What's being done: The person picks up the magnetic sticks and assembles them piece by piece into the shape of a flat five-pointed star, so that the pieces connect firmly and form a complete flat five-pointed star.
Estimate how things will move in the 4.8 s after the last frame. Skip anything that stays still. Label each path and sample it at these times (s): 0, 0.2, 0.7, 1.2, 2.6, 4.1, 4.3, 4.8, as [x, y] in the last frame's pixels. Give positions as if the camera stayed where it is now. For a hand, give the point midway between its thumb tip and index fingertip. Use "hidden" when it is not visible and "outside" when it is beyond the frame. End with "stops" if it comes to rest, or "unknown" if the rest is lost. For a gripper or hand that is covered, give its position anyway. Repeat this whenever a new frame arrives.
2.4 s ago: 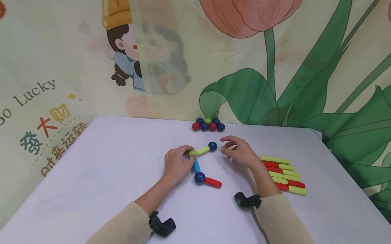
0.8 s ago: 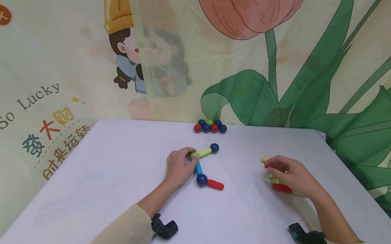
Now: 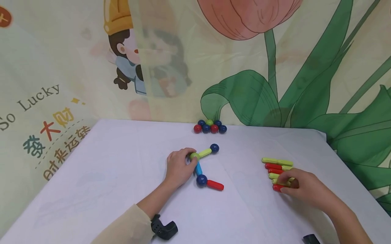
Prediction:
red magnetic stick: [279, 188] [281, 188] [282, 192] [281, 187] [245, 156] [227, 151] [226, 151] [221, 150]
right hand: [278, 188] [281, 191] [281, 195] [281, 192] [245, 160] [227, 153] [225, 152] [222, 151]

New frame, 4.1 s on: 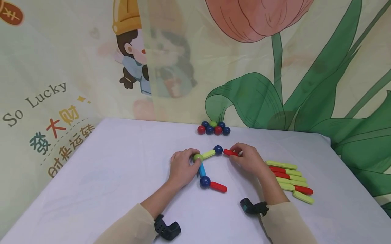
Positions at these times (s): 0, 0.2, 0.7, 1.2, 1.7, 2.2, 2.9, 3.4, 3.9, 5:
red magnetic stick: [230, 152] [229, 153] [224, 152] [220, 151] [218, 150] stops
left hand: [199, 156] [199, 156] [200, 158] [202, 153] [207, 149] stops
right hand: [230, 155] [229, 154] [225, 153] [223, 151] [220, 151] [220, 152] [231, 138] stops

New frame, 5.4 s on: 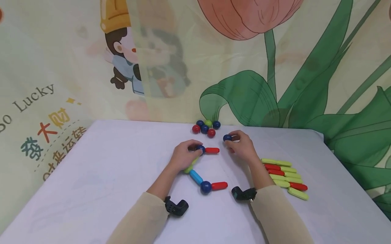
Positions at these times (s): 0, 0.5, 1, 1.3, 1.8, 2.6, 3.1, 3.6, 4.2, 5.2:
dark blue magnetic ball: [227, 138] [227, 147] [224, 151] stops
right hand: [228, 138] [226, 147] [223, 151] [224, 152] [228, 153] [241, 160] [250, 163] [266, 167] [289, 177] [299, 198]

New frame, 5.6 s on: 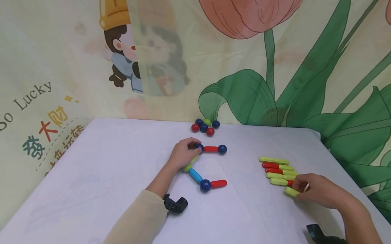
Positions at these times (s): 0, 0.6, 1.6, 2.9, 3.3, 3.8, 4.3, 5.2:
magnetic stick and ball assembly: [194, 174] [196, 180] [204, 181] [207, 180] [207, 180] [207, 180] [207, 175] [208, 174]
red magnetic stick: [211, 149] [208, 152] [200, 155] [196, 164] stops
dark blue magnetic ball: [222, 149] [220, 151] [205, 149] [205, 154] [203, 153] stops
yellow-green magnetic stick: [293, 192] [271, 181] [233, 164] [215, 156] [213, 153] stops
left hand: [200, 146] [201, 152] [195, 157] [206, 152] stops
right hand: [293, 195] [271, 186] [233, 167] [217, 158] [227, 166] [226, 184] [224, 171] [222, 137]

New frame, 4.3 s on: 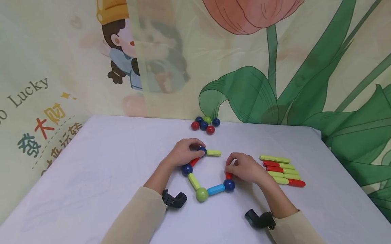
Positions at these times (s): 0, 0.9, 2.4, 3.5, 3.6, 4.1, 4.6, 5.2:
red magnetic ball: [210, 129] [210, 129] [214, 131] [225, 134] [226, 136] [226, 146] [225, 149] [225, 150]
right hand: [225, 169] [222, 136] [214, 132] [225, 134] [225, 136] [224, 147] [223, 150] [223, 152]

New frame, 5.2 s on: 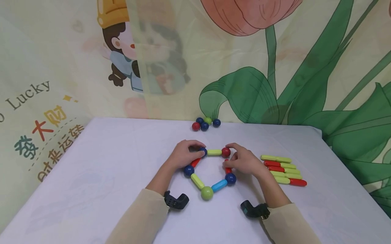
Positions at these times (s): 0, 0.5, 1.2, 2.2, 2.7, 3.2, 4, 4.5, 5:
yellow-green magnetic stick: [282, 180] [282, 180] [282, 180] [282, 180] [282, 179] [283, 182] [282, 180] [261, 160] [243, 152]
right hand: [224, 156] [225, 157] [225, 158] [265, 168] [281, 181] [280, 186] [280, 183] [259, 164] [242, 155]

